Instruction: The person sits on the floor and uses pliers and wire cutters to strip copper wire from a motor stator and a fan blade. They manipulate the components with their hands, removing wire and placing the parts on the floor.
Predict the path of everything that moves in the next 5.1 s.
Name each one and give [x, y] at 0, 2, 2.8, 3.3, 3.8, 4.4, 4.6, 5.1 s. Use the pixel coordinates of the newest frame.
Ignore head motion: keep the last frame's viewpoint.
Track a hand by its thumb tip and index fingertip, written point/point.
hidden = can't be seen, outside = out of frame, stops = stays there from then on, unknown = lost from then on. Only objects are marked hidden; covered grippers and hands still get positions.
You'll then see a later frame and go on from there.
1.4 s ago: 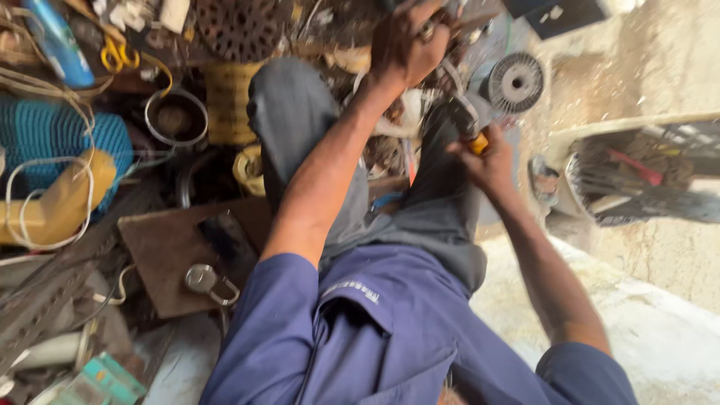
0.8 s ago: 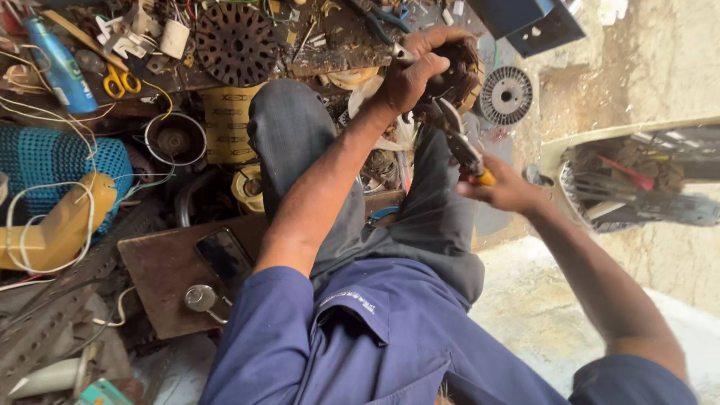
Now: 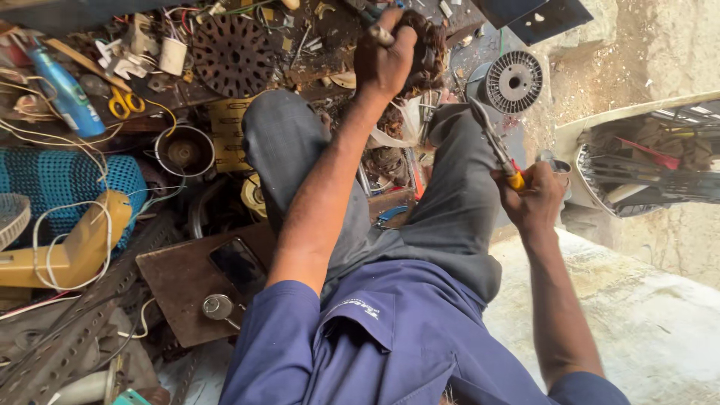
round motor stator with shaft and copper windings: [421, 51] [353, 69] [368, 57] [371, 64] [370, 53] [368, 41] [385, 56] [420, 71]
long-nose pliers with blue-grey handles: [364, 16] hidden [429, 136] [420, 136] [404, 114] [406, 107] [423, 111] [433, 136]
left hand: [408, 31]/[410, 22] [332, 50]/[341, 29] [335, 19]/[374, 9] [355, 14]/[382, 35] unknown
right hand: [490, 171]/[527, 178] [374, 32]/[374, 23] [440, 164]/[419, 164] [431, 161]/[418, 170] [408, 130]/[391, 149] [412, 118]/[393, 138] [444, 114]/[425, 151] [434, 151]/[427, 162]

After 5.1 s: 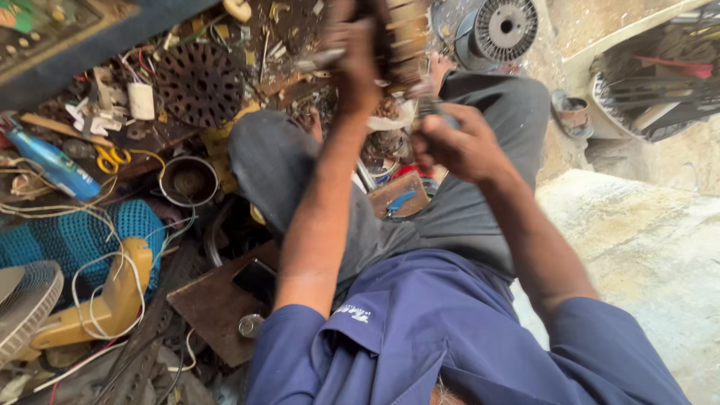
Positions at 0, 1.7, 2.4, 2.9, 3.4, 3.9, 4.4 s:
round motor stator with shaft and copper windings: [399, 40] hidden [374, 36] [403, 32] [415, 33] [397, 32] [417, 38]
long-nose pliers with blue-grey handles: [429, 108] [417, 105] [450, 111] [478, 116] [491, 112] [475, 112] [469, 85]
right hand: [432, 125]/[427, 138] [423, 128]/[424, 129] [459, 142]/[450, 141] [482, 146]/[476, 154] [490, 139]/[484, 143] [481, 142]/[482, 149] [469, 113]/[451, 128]

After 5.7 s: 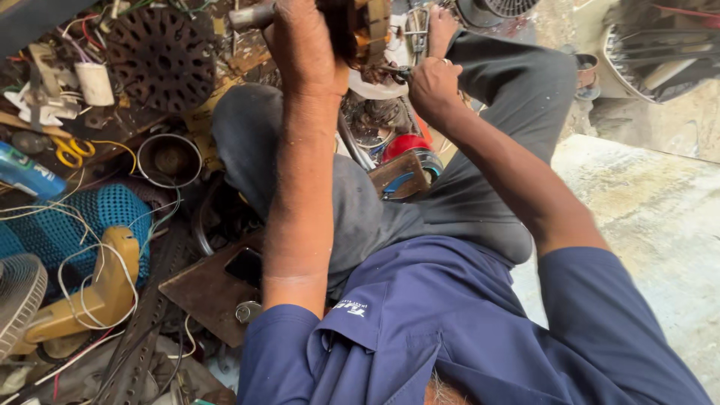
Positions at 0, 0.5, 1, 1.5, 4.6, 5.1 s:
round motor stator with shaft and copper windings: [362, 32] [376, 37] [335, 37] [362, 4] hidden hidden
long-nose pliers with blue-grey handles: [402, 74] [407, 69] [413, 63] [439, 114] hidden [391, 61]
right hand: [420, 82]/[429, 80] [392, 15]/outside [411, 88]/[411, 91] [444, 150]/[429, 138] [395, 68]/[402, 72] [410, 73]/[415, 70]

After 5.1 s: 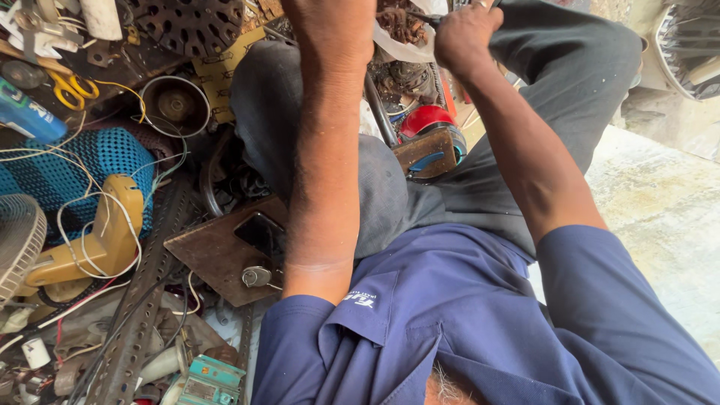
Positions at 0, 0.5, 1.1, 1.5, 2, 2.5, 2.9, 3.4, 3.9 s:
round motor stator with shaft and copper windings: hidden [312, 41] [352, 85] [357, 94] [357, 94] [347, 91] [342, 90] [345, 77] [421, 21]
long-nose pliers with blue-grey handles: [430, 19] [438, 39] [335, 34] [334, 40] [338, 45] [367, 68] [363, 70] [375, 54] [477, 20]
white plastic bag of copper wire scraps: [402, 29] [402, 29] [400, 17] [397, 17] [396, 17] [404, 7] [409, 0] [410, 14] hidden
right hand: [449, 36]/[454, 33] [449, 76]/[437, 70] outside outside outside unknown

